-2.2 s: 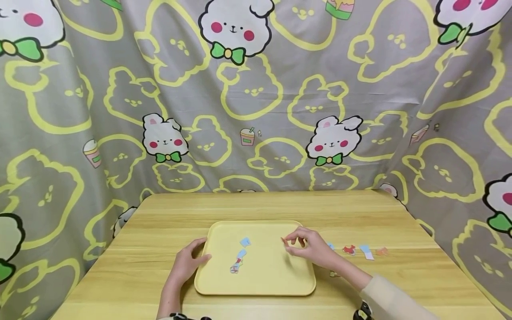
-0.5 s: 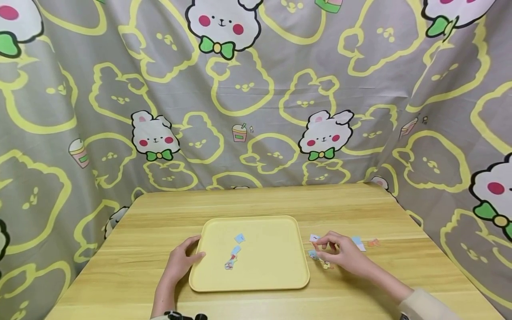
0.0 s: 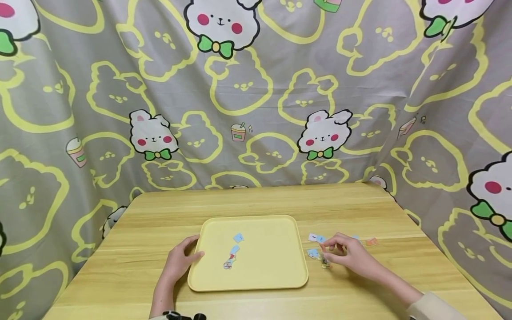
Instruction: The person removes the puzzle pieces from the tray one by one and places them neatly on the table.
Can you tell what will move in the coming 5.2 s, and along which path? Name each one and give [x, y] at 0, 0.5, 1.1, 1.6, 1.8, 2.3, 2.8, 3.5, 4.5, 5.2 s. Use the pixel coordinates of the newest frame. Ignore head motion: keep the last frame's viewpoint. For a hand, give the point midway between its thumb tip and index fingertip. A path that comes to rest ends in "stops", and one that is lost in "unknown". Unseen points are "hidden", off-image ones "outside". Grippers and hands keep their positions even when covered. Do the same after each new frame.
orange elongated puzzle piece: [323, 248] [332, 248] [337, 251] [337, 254] stops
right hand: [325, 253] [335, 254] [341, 254] [340, 258] [341, 259] [341, 260] [342, 260] [335, 253] [273, 247] [241, 253]

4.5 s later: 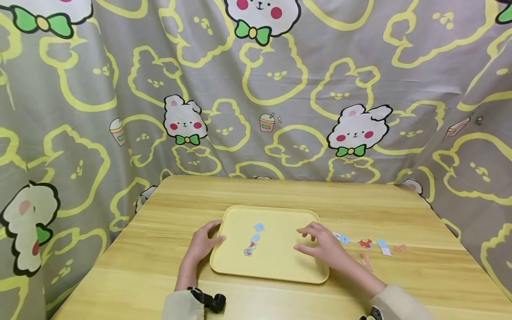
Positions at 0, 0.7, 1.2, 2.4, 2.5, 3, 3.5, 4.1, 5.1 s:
long multicolored puzzle piece with blue end: [252, 245] [252, 245] [252, 245] [253, 247] [253, 247] [251, 243] [253, 238] [259, 236] [286, 241]
right hand: [297, 242] [264, 244] [255, 247] [253, 249] [253, 249] [251, 248] [253, 241] [260, 241] [287, 244]

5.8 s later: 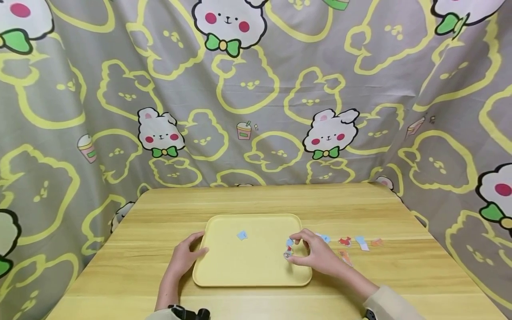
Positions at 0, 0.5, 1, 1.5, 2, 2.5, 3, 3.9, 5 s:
long multicolored puzzle piece with blue end: [289, 249] [305, 251] [323, 255] [339, 258] [350, 260] [359, 262] [363, 263] stops
right hand: [289, 251] [305, 254] [323, 257] [340, 260] [351, 263] [360, 265] [364, 265] stops

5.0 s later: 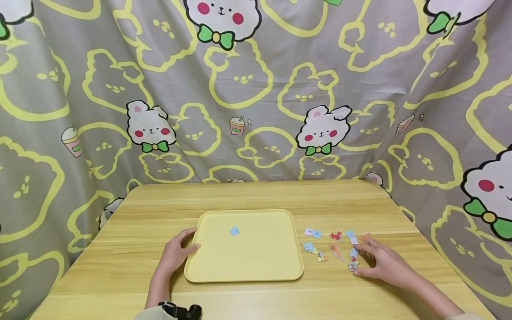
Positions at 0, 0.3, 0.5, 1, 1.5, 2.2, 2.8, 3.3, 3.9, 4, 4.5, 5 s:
right hand: [355, 261] [356, 256] [356, 252] [344, 248] [327, 245] [304, 237] [277, 231] [259, 228] [241, 230] [239, 230] [235, 236] [234, 236]

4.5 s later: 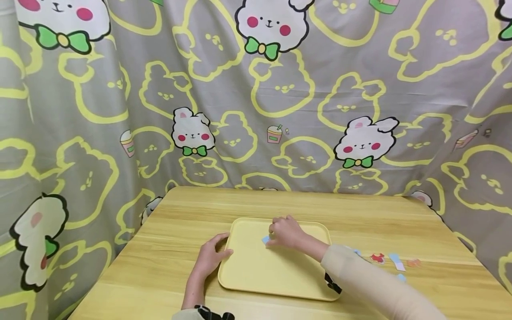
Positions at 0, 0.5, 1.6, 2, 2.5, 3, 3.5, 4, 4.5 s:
small blue square puzzle piece: [266, 240] [266, 239] [265, 228] [267, 226] [269, 225] [277, 226] [286, 229] [297, 232] [307, 236]
right hand: [269, 244] [268, 244] [266, 231] [268, 230] [270, 229] [278, 230] [287, 233] [299, 237] [309, 240]

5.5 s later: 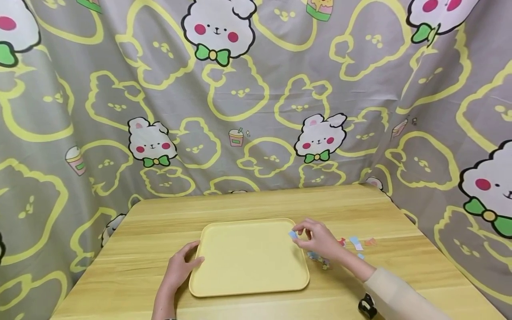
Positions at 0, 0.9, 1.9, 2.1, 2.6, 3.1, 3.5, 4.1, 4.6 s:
small blue square puzzle piece: [294, 235] [309, 239] [338, 244] [341, 244] [354, 248] [366, 251] [373, 254] [374, 257] [375, 259]
right hand: [293, 238] [310, 242] [338, 249] [343, 250] [356, 252] [367, 254] [373, 255] [377, 261] [379, 262]

